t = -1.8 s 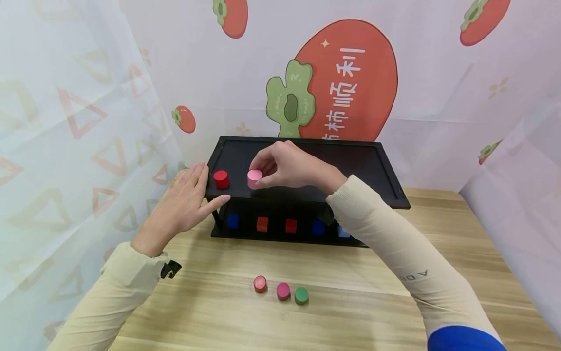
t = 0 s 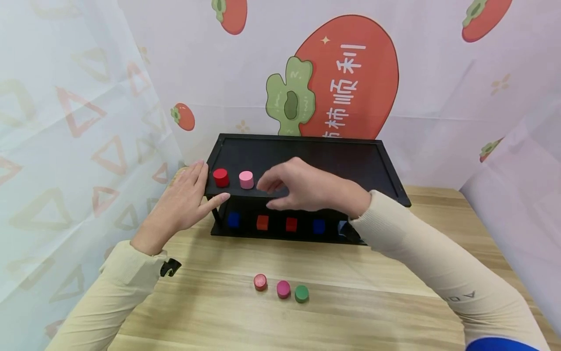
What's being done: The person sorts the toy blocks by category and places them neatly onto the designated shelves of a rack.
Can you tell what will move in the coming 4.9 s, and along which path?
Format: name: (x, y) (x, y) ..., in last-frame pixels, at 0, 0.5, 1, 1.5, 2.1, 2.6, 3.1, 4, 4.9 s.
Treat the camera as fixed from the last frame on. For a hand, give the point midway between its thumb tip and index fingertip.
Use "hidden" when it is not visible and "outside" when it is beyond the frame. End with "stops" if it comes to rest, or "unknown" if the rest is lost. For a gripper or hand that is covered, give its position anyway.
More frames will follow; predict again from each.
green cylinder block: (302, 293) (302, 293) (302, 293) (301, 294) (296, 262) (287, 212) (280, 184) stops
right hand: (264, 201) (286, 261) (301, 292) (299, 299) (295, 267) (285, 217) (279, 186) (279, 183) (281, 235)

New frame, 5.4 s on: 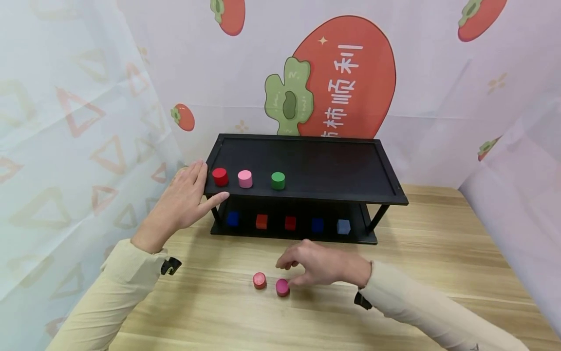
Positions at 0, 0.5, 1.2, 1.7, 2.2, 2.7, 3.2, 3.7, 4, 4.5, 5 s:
magenta cylinder block: (282, 288) (282, 287) (285, 283) (300, 256) (312, 206) (310, 181) stops
right hand: (283, 279) (282, 289) (284, 287) (300, 260) (312, 210) (310, 183) (309, 182) (312, 179) (310, 176) (290, 212) (271, 251)

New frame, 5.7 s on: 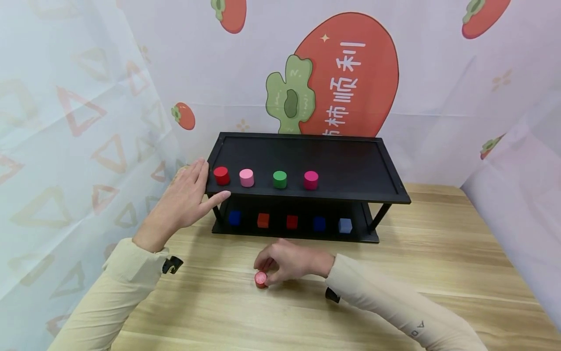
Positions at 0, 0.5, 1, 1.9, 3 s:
coral red cylinder block: (261, 280) (262, 281) (288, 279) (355, 211) (343, 182)
right hand: (259, 280) (260, 285) (286, 283) (356, 217) (344, 185)

